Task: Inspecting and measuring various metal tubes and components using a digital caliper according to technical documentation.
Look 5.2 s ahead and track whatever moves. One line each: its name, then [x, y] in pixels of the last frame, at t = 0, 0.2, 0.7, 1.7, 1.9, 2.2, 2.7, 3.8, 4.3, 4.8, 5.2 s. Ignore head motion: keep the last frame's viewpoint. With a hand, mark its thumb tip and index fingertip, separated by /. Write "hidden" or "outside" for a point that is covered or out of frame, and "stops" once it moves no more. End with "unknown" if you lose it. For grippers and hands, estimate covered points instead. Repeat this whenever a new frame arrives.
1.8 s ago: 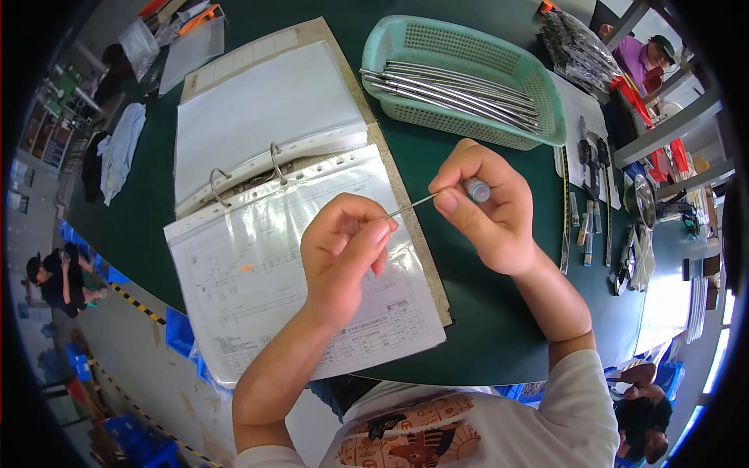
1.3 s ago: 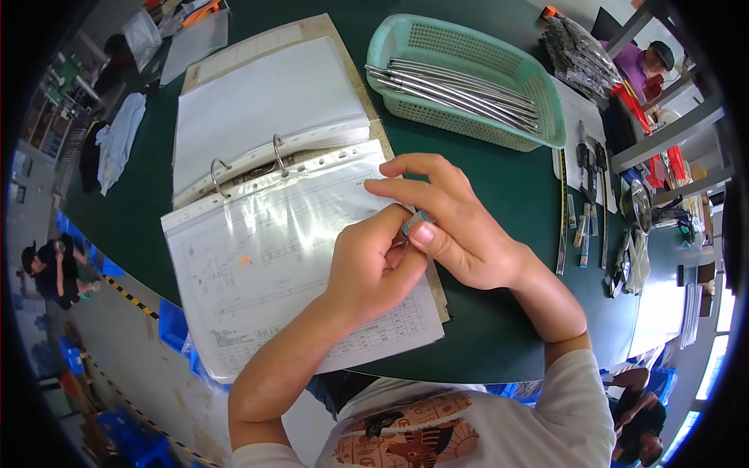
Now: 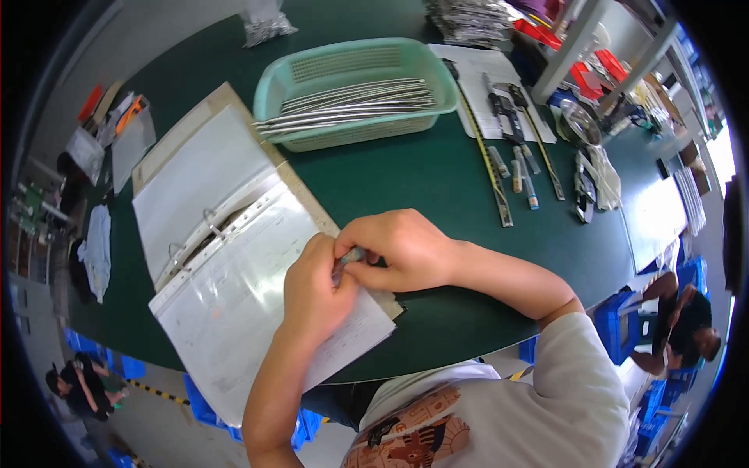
thin metal pin gauge: hidden [353, 261] [372, 263] [416, 267] [428, 273] [438, 236] hidden hidden hidden hidden hidden
small plastic pin gauge case: [350, 257] [416, 209] [374, 265] [511, 200] stops
green plastic basket of metal tubes: [356, 94] [356, 94] [356, 94] [356, 94] [356, 94] [356, 94] [350, 89] [370, 161] stops
left hand: [353, 264]/[345, 259] [344, 271]/[339, 269] [365, 274]/[356, 266] [400, 275]/[393, 276] [411, 279]/[400, 280] [413, 302]/[400, 282] [378, 321]/[381, 307] [296, 225]/[289, 224] [290, 222]/[284, 216] [286, 114]/[289, 120] [289, 117]/[289, 123]
right hand: [365, 263]/[353, 246] [411, 228]/[405, 211] [379, 276]/[371, 259] [514, 214]/[520, 205] [448, 267]/[436, 239] [452, 229]/[423, 223] [361, 113]/[354, 111] [358, 162]/[345, 161] [363, 123]/[357, 148] [381, 100]/[363, 105] [368, 110]/[357, 110]

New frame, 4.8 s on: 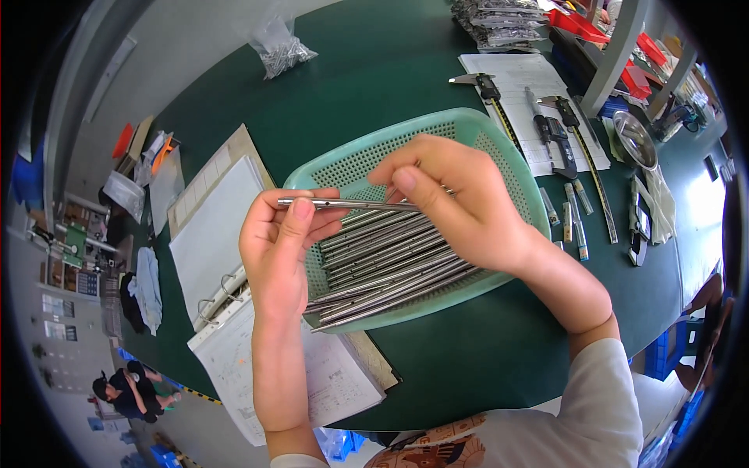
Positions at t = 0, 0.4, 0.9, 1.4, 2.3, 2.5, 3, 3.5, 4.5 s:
thin metal pin gauge: hidden hidden [367, 209] [381, 212] [427, 208] [402, 231] hidden hidden [424, 299]
steel tube with holes: [369, 206] [361, 210] [360, 216] [367, 225] [382, 224] [362, 243] [389, 335] [418, 310] [427, 313]
left hand: [300, 197]/[307, 197] [302, 204]/[306, 204] [305, 211]/[311, 210] [332, 220]/[321, 218] [309, 220]/[303, 220] [278, 250]/[272, 245] [345, 424]/[339, 412] [390, 410]/[398, 391] [400, 406]/[407, 384]
right hand: [406, 174]/[387, 176] [392, 187]/[379, 186] [390, 206]/[377, 200] [401, 200]/[409, 197] [447, 203]/[442, 199] [424, 232]/[417, 223] [396, 365]/[384, 357] [417, 360]/[404, 358] [442, 292]/[435, 292]

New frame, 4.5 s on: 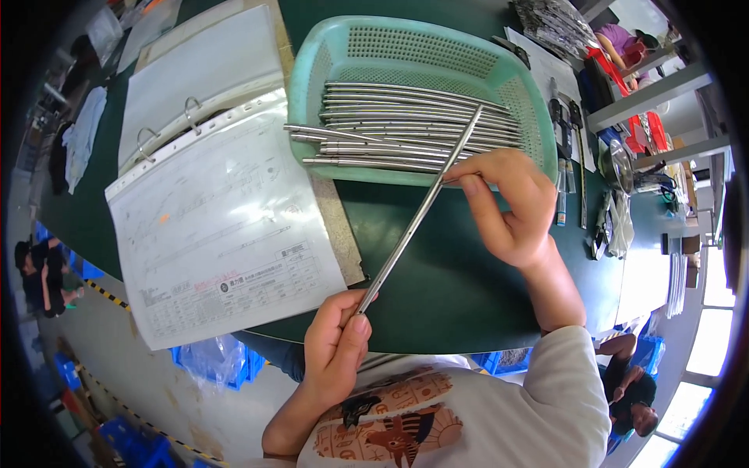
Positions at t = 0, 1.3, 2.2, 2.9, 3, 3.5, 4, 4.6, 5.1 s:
thin metal pin gauge: [446, 181] [415, 250] [387, 297] [481, 183] [497, 162] [563, 62] [566, 37] [542, 36] hidden
steel tube with holes: [423, 211] [415, 239] [411, 240] [413, 240] [412, 234] [411, 66] [369, 46] stops
left hand: [364, 317]/[372, 293] [349, 334]/[358, 313] [353, 334]/[361, 311] [359, 340]/[362, 314] [356, 337]/[360, 311] [297, 109]/[309, 102] [286, 30]/[300, 19] [341, 94]/[344, 90] [360, 117]/[355, 113]
right hand: [465, 181]/[465, 175] [436, 246]/[433, 244] [412, 299]/[403, 288] [401, 305]/[386, 300] [395, 298]/[380, 293] [588, 77]/[585, 63] [582, 44]/[582, 40] [561, 40]/[559, 38] [524, 54]/[521, 51]

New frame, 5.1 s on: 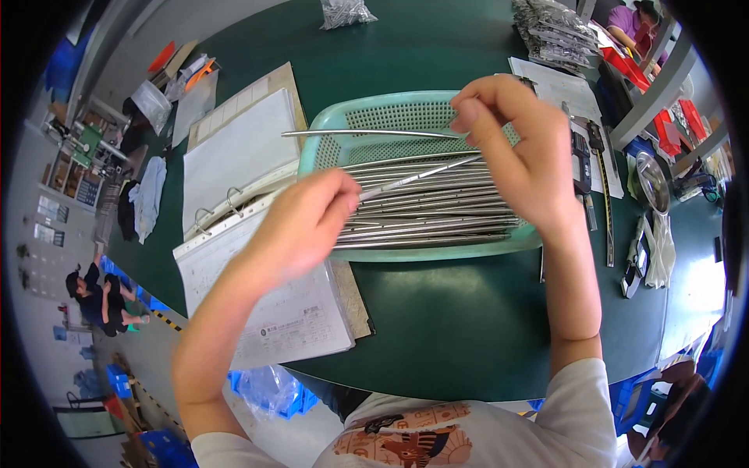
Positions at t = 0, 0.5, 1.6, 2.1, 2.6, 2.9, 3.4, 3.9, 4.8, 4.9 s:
thin metal pin gauge: hidden hidden hidden hidden [415, 267] [420, 280] [423, 232] [424, 231] hidden hidden
steel tube with holes: [410, 179] [408, 248] [416, 263] [418, 262] [421, 261] [424, 270] [431, 272] [431, 271] [430, 298] [431, 297]
left hand: [349, 201]/[349, 196] [381, 340]/[398, 320] [422, 356]/[422, 318] [426, 361]/[427, 319] [430, 363]/[427, 320] [430, 371]/[430, 331] [431, 377]/[430, 337] [430, 377]/[430, 337] [406, 403]/[416, 359] [407, 404]/[418, 359]
right hand: [469, 111]/[468, 108] [407, 286]/[405, 284] [429, 313]/[421, 309] [438, 283]/[432, 284] [431, 258]/[425, 256] [431, 278]/[427, 273] [444, 222]/[437, 220] [441, 222]/[433, 220] [446, 248]/[440, 244] [445, 250]/[440, 246]

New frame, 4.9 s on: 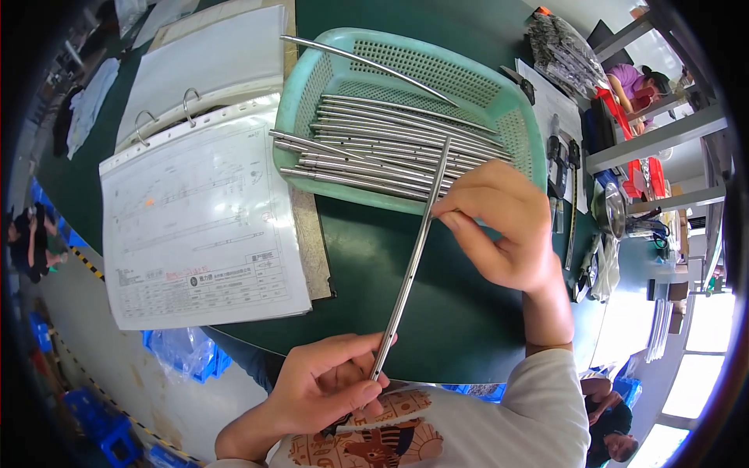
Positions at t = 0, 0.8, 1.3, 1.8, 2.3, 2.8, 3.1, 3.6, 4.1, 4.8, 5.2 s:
thin metal pin gauge: hidden hidden [563, 118] [573, 110] [514, 103] [422, 219] [416, 284] [425, 293] [424, 294] [424, 294] [436, 267]
steel tube with holes: [414, 262] [390, 150] [387, 79] [382, 67] stops
steel tube with holes: hidden hidden [484, 104] [456, 108] [510, 115] [433, 219] [441, 219] [442, 221] [442, 220] stops
left hand: [377, 384]/[388, 332] [279, 267]/[305, 222] [293, 59]/[306, 53] [349, 108]/[351, 105] [357, 128]/[351, 120] [367, 318]/[379, 289] [396, 333]/[402, 295] [408, 334]/[408, 294] [411, 334]/[412, 287] [410, 335]/[408, 277] [413, 336]/[413, 279]
right hand: [450, 211]/[450, 205] [557, 150]/[555, 143] [578, 125]/[582, 119] [586, 118]/[591, 111] [531, 123]/[537, 121] [443, 219]/[444, 212] [440, 278]/[436, 272] [447, 287]/[442, 280] [447, 291]/[442, 284] [448, 306]/[443, 293] [455, 300]/[448, 290]

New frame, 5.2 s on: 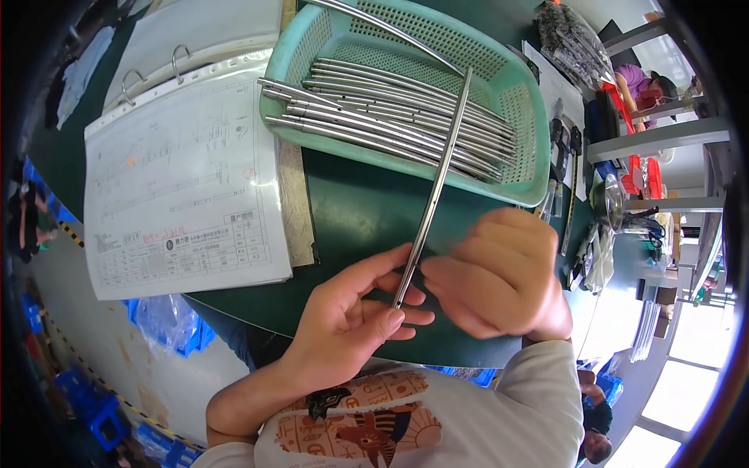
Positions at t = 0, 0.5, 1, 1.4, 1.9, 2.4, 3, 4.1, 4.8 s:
thin metal pin gauge: [434, 237] [451, 200] [446, 203] [434, 212] hidden hidden [586, 145] [582, 114] [501, 172]
steel tube with holes: [440, 184] [440, 186] [437, 187] [437, 188] [431, 198] [432, 198] [426, 42] [392, 36] [392, 36]
left hand: [405, 312]/[407, 251] [405, 313]/[411, 257] [402, 317]/[408, 258] [400, 320]/[404, 260] [395, 322]/[401, 263] [393, 321]/[402, 264] [252, 74]/[308, 42] [348, 79]/[353, 69] [341, 136]/[340, 131]
right hand: [452, 275]/[446, 263] [474, 197]/[474, 194] [461, 205]/[466, 198] [452, 215]/[456, 207] [477, 166]/[481, 157] [464, 156]/[466, 147] [597, 147]/[601, 140] [586, 121]/[600, 119] [522, 132]/[535, 132]

